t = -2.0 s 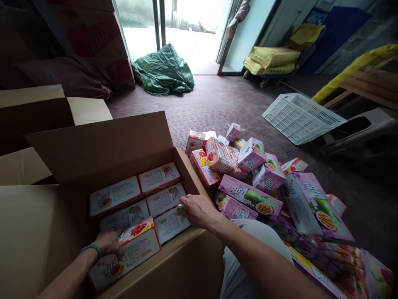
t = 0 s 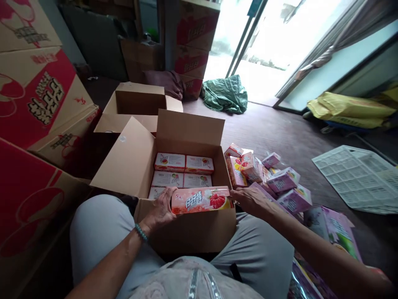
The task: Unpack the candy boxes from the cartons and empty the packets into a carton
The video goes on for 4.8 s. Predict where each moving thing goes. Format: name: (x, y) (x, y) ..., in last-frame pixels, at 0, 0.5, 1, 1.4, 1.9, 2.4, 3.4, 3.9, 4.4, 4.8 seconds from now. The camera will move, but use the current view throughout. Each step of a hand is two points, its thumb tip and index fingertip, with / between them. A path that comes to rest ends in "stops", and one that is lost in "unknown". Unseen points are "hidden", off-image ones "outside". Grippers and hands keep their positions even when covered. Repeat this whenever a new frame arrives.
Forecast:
small knife: (231, 198) (231, 186) (231, 177) (231, 170) (236, 171) (234, 171) hidden hidden (241, 188) (247, 181)
red-orange candy box: (200, 200) (181, 197) (230, 174) (263, 160) stops
red-orange candy box: (200, 164) (200, 164) (200, 164) (200, 164) (203, 165) (204, 183) (206, 193) (211, 196) (207, 198) (193, 196)
left hand: (180, 211)/(179, 190) (179, 203)/(172, 181) (175, 189)/(170, 182) (191, 164)/(190, 159) (196, 171)/(196, 158) (195, 186)/(201, 176) (196, 211)/(189, 184) (196, 212)/(188, 191) (194, 210)/(190, 191) (191, 201)/(188, 182)
right hand: (238, 196)/(236, 200) (211, 202)/(213, 189) unknown

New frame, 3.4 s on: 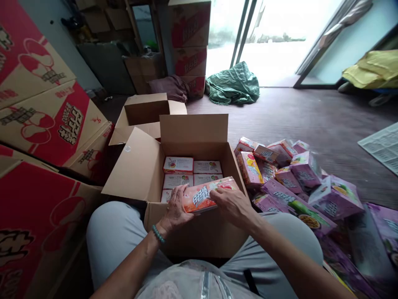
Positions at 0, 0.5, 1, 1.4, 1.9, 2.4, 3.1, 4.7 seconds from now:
small knife: hidden hidden (244, 187) (254, 178) (263, 169) (230, 174) (230, 170) (248, 191)
red-orange candy box: (210, 194) (219, 196) (214, 199) (199, 198) (292, 181) (289, 181) stops
red-orange candy box: (178, 164) (178, 164) (178, 164) (178, 164) (178, 164) (180, 164) (185, 174) (203, 203)
left hand: (199, 214)/(188, 186) (197, 215)/(188, 193) (195, 212)/(189, 193) (193, 203)/(188, 184) (176, 173)/(170, 165) (177, 170)/(181, 156) (177, 178)/(176, 170) (190, 212)/(179, 191)
right hand: (218, 198)/(215, 200) (198, 203)/(195, 205) (250, 188)/(249, 189) (218, 200)/(215, 186) (259, 173)/(267, 170) (228, 176)/(229, 173) (229, 170)/(229, 168) (248, 195)/(246, 190)

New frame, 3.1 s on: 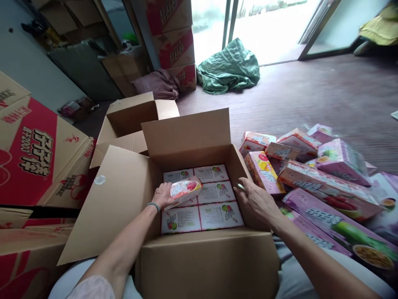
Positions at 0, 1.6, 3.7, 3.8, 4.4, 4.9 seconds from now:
small knife: (240, 187) (279, 242) hidden hidden (244, 188) (254, 191)
red-orange candy box: (183, 190) (207, 260) (333, 157) stops
green and pink candy box: (178, 196) (178, 196) (180, 197) (180, 196) (182, 188) (210, 214)
left hand: (174, 199)/(171, 188) (191, 278)/(170, 244) (170, 190)/(164, 196) (171, 190)/(163, 194) (185, 180)/(167, 174) (196, 250)/(177, 211)
right hand: (239, 189)/(238, 183) (282, 254)/(274, 237) unknown

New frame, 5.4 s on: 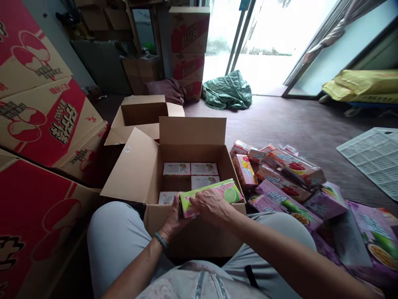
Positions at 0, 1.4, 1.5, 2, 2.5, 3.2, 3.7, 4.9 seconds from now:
small knife: hidden hidden hidden (236, 171) (228, 172) (217, 189) hidden hidden
green and pink candy box: (210, 198) (309, 198) (326, 212) (285, 165) stops
green and pink candy box: (168, 198) (168, 198) (168, 198) (177, 202) (183, 202) (197, 202) (205, 206) (203, 197)
left hand: (196, 214)/(185, 195) (183, 184)/(176, 179) (184, 183)/(177, 181) (184, 187)/(176, 189) unknown
right hand: (199, 204)/(198, 205) (276, 189)/(287, 192) (268, 185)/(277, 188) (229, 172)/(233, 174) (226, 173)/(227, 175) (220, 191)/(217, 187) (194, 212)/(192, 214) (225, 201)/(228, 190)

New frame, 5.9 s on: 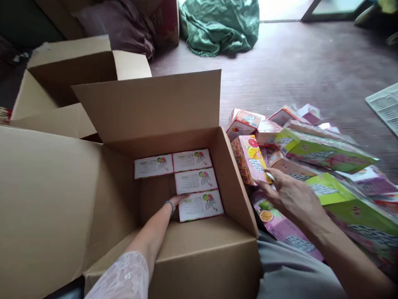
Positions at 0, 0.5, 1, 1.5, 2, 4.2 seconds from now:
small knife: (269, 176) (257, 175) (260, 252) (257, 276) (255, 295) (234, 190)
green and pink candy box: (201, 205) (202, 209) (172, 280) outside outside (382, 232)
left hand: (193, 193)/(190, 193) (193, 203)/(191, 201) (155, 287)/(132, 237) outside outside unknown
right hand: (256, 180)/(262, 175) (249, 178)/(250, 166) (274, 282)/(254, 255) outside outside (234, 194)/(231, 182)

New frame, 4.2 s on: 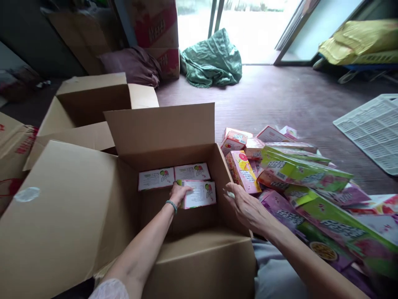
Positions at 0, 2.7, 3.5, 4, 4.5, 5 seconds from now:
small knife: (229, 194) hidden (222, 196) (220, 201) (213, 201) (226, 236)
green and pink candy box: hidden (372, 297) hidden hidden (358, 270) (358, 270)
green and pink candy box: (156, 178) (156, 178) (159, 179) (167, 224) (168, 221) (181, 228)
right hand: (229, 196)/(226, 187) outside (214, 199)/(216, 193) (215, 204)/(216, 197) (214, 204)/(211, 201) (226, 254)/(219, 241)

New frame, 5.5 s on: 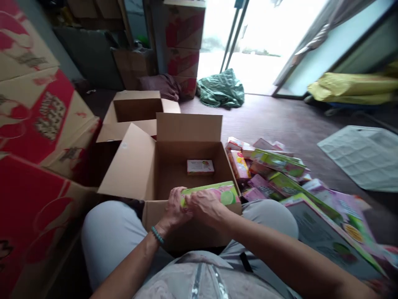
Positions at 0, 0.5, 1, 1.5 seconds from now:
green and pink candy box: (210, 197) (204, 195) (206, 192) (283, 161)
left hand: (189, 204)/(185, 189) (188, 204)/(184, 187) (191, 201)/(184, 181) (189, 195)/(182, 184)
right hand: (193, 202)/(191, 204) (248, 192)/(243, 194) (218, 195)/(217, 182) (299, 179)/(303, 169)

